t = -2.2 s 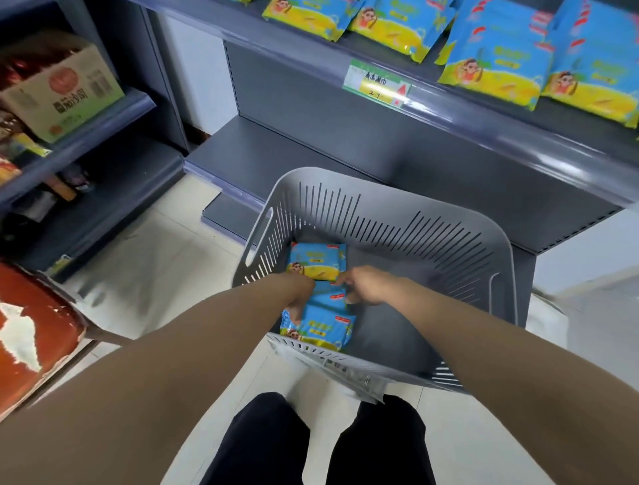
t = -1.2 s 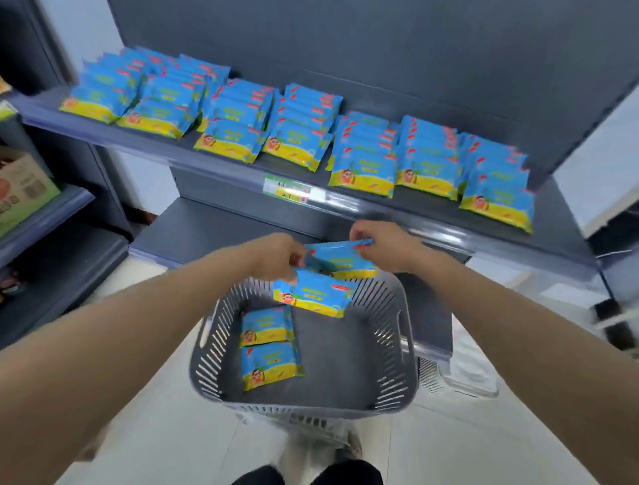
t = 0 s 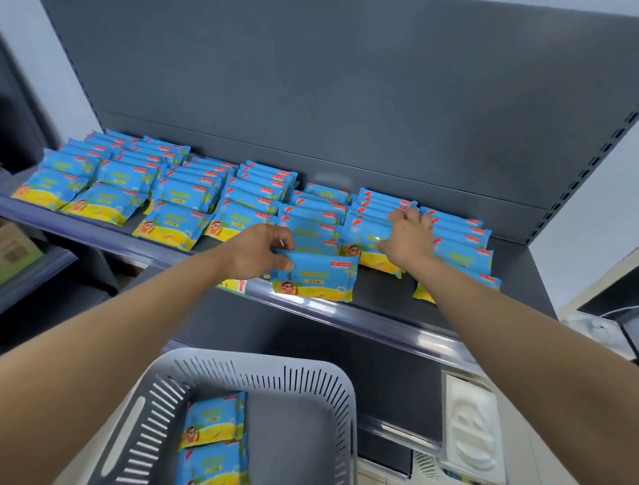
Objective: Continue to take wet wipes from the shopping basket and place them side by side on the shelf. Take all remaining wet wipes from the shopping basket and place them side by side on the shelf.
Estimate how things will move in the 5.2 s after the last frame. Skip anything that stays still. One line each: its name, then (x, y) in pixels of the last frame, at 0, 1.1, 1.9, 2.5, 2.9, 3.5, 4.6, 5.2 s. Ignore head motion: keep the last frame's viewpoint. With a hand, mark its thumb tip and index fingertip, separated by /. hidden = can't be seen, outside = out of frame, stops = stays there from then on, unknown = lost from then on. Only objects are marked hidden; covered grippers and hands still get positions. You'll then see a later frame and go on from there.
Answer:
blue and yellow wet wipes pack: (316, 276) (300, 259) (300, 259) (300, 259) (300, 259) hidden hidden hidden
blue and yellow wet wipes pack: (371, 245) (371, 261) stops
blue and yellow wet wipes pack: (214, 420) (214, 420) (214, 420) (208, 422) (229, 391) (281, 264) (276, 248) (282, 254)
blue and yellow wet wipes pack: (212, 467) (212, 467) (214, 472) outside (216, 480) (238, 331) (155, 231) (172, 220)
left hand: (293, 265)/(291, 258) (335, 288)/(335, 280) outside/(188, 441) outside/(216, 453) (198, 480)/(206, 456) (210, 333)/(195, 319) (134, 226)/(124, 213) (147, 204)/(154, 188)
right hand: (379, 240)/(393, 216) (393, 266)/(387, 253) (236, 425)/(237, 406) (220, 439)/(233, 398) (251, 390)/(248, 378) (306, 270)/(308, 235) (276, 226)/(290, 206) (198, 203)/(209, 189)

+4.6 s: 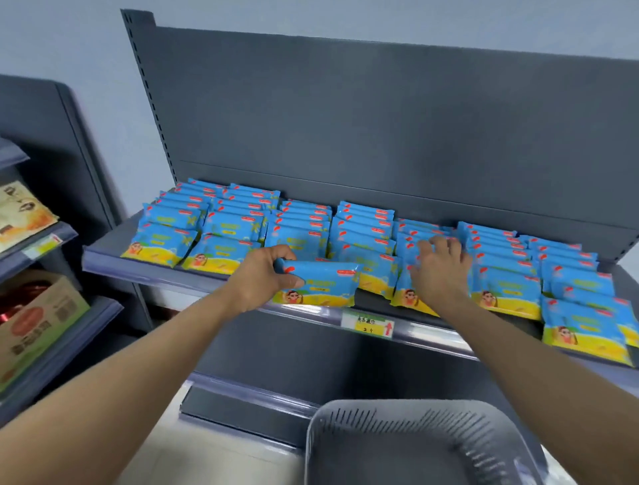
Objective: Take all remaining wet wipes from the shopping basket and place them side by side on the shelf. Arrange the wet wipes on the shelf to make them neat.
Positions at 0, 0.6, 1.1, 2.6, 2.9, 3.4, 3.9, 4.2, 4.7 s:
blue and yellow wet wipes pack: (316, 284) (296, 268) (292, 272) stops
row of blue wet wipes packs: (172, 222) (172, 222) (172, 222) (181, 211) (183, 208) (188, 203) (197, 186) stops
left hand: (303, 282)/(294, 270) (282, 255)/(278, 238) (253, 241)/(254, 219) (154, 221)/(156, 194) (158, 219)/(158, 193) (163, 215)/(160, 190) (179, 201)/(174, 170) (184, 204)/(177, 162) (181, 198)/(176, 163)
right hand: (419, 268)/(425, 247) (350, 253)/(353, 237) (294, 216)/(296, 205) (178, 189)/(208, 195) (179, 188)/(207, 199) (184, 185)/(210, 188) (219, 159)/(223, 158) (218, 168)/(227, 166) (217, 163)/(210, 164)

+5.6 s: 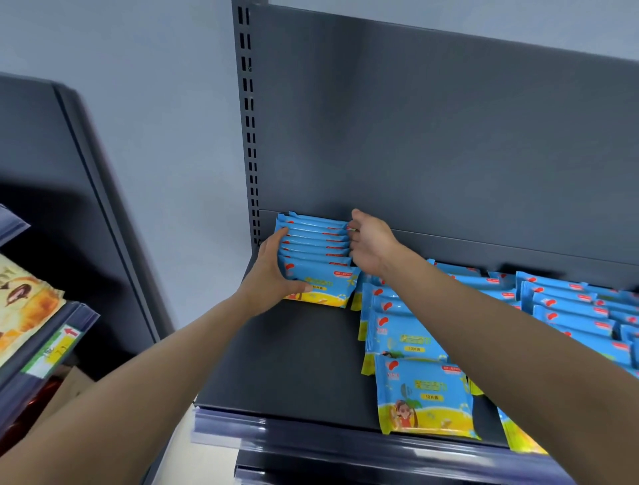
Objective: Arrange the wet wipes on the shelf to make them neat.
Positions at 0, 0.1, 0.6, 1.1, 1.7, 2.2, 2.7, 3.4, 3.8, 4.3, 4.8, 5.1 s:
row of blue wet wipes packs: (414, 347) (414, 347) (414, 347) (414, 347) (414, 347) (423, 343) (422, 324) (419, 297) (413, 280) (406, 273) stops
left hand: (311, 291)/(288, 231) (309, 292)/(288, 232) (304, 287)/(282, 217) (303, 289)/(287, 221) (396, 339)/(397, 307) (410, 407)/(397, 344) (402, 363)/(402, 286) (403, 321)/(400, 268) (399, 308)/(400, 247) (394, 299)/(391, 248) (399, 297)/(389, 241) (405, 298)/(392, 237)
right hand: (348, 214)/(342, 224) (348, 217)/(343, 228) (347, 210)/(342, 223) (355, 214)/(348, 224) (402, 268)/(405, 250) (397, 291)/(404, 250) (395, 296)/(398, 272) (409, 261)/(408, 244) (448, 247)/(441, 254) (422, 243)/(415, 235) (434, 238)/(427, 241) (424, 241)/(418, 241)

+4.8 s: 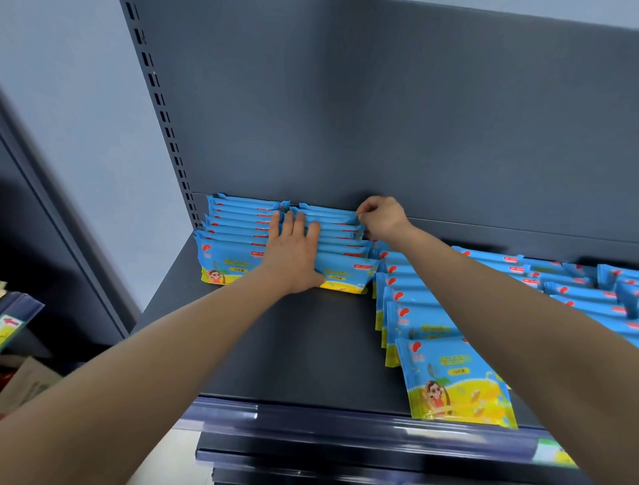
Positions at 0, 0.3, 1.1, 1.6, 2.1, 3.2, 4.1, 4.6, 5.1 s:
blue and yellow wet wipes pack: (456, 381) (456, 381) (456, 381) (456, 381) (456, 381) (445, 368) (423, 381) (438, 384) (411, 329)
row of blue wet wipes packs: (427, 322) (427, 322) (427, 322) (427, 322) (427, 322) (428, 315) (423, 315) (421, 318) (413, 297)
left hand: (325, 275)/(315, 219) (330, 275)/(319, 215) (325, 271)/(313, 212) (329, 275)/(314, 211) (331, 269)/(316, 212) (431, 366)/(421, 292) (437, 360)/(422, 332) (452, 384)/(434, 343) (413, 329)/(414, 278)
right hand: (366, 215)/(356, 218) (355, 218)/(350, 218) (375, 217)/(364, 222) (361, 210)/(351, 219) (373, 216)/(370, 220) (401, 266)/(413, 239) (399, 275)/(402, 266) (396, 277)/(402, 267) (398, 264)/(405, 257)

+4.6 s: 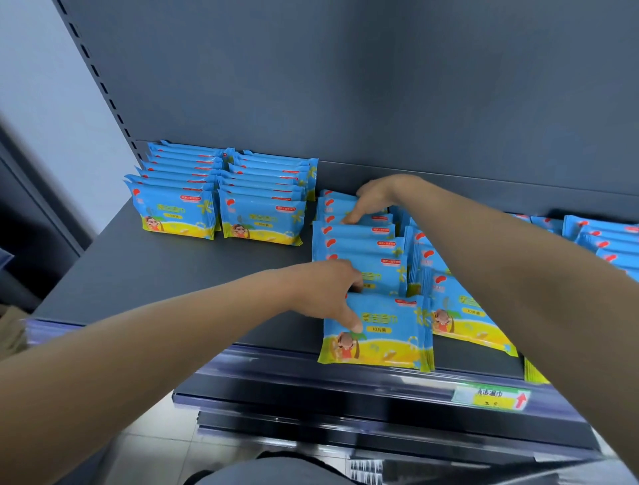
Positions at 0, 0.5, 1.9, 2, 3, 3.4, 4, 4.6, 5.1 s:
blue and yellow wet wipes pack: (372, 330) (348, 277) (351, 228) (351, 228) (346, 227) stops
row of blue wet wipes packs: (364, 268) (355, 246) (352, 207) (353, 207) (349, 207) stops
row of blue wet wipes packs: (459, 290) (459, 290) (459, 290) (459, 290) (459, 290) (459, 290) (454, 270) (456, 260) (450, 259)
left hand: (367, 324)/(363, 288) (337, 272)/(347, 223) (344, 232)/(344, 172) (347, 231)/(343, 173) (319, 231)/(315, 162) (338, 225)/(337, 168) (455, 319)/(457, 248) (443, 286)/(440, 238) (444, 284)/(445, 211)
right hand: (339, 225)/(353, 218) (339, 211)/(353, 206) (391, 175)/(379, 171) (393, 170)/(380, 170) (364, 163)/(364, 176) (400, 162)/(388, 165) (474, 226)/(477, 204) (429, 212)/(449, 225) (425, 213)/(444, 213)

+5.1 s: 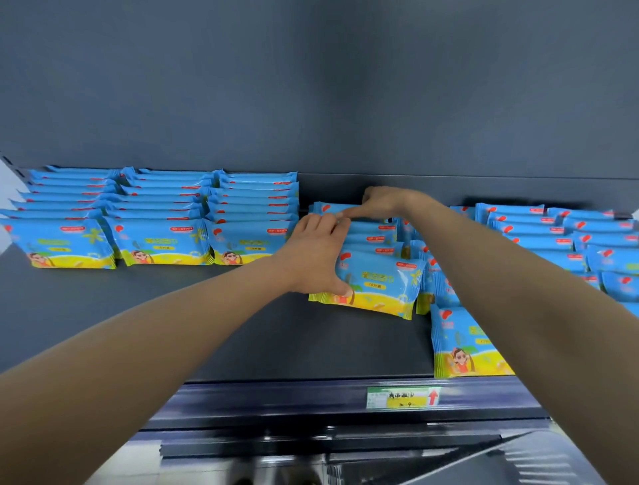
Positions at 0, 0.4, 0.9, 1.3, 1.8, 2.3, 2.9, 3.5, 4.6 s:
blue and yellow wet wipes pack: (475, 342) (475, 342) (475, 342) (475, 342) (475, 342) (475, 342) (475, 342) (485, 336) (466, 286)
row of blue wet wipes packs: (364, 260) (363, 258) (354, 230) (352, 221) (348, 217) stops
row of blue wet wipes packs: (451, 297) (451, 297) (451, 297) (451, 297) (451, 297) (451, 297) (451, 297) (465, 281) (458, 258)
left hand: (353, 288)/(350, 213) (352, 287)/(349, 218) (342, 259)/(340, 203) (347, 247)/(334, 183) (344, 245)/(337, 184) (345, 244)/(340, 179) (365, 239)/(359, 184) (470, 339)/(470, 263) (446, 281)/(439, 242)
right hand: (337, 215)/(363, 212) (333, 214)/(362, 227) (350, 196)/(353, 188) (389, 177)/(380, 189) (384, 174)/(367, 187) (394, 168)/(379, 176) (407, 174)/(404, 177) (446, 237)/(446, 207) (418, 201)/(431, 216)

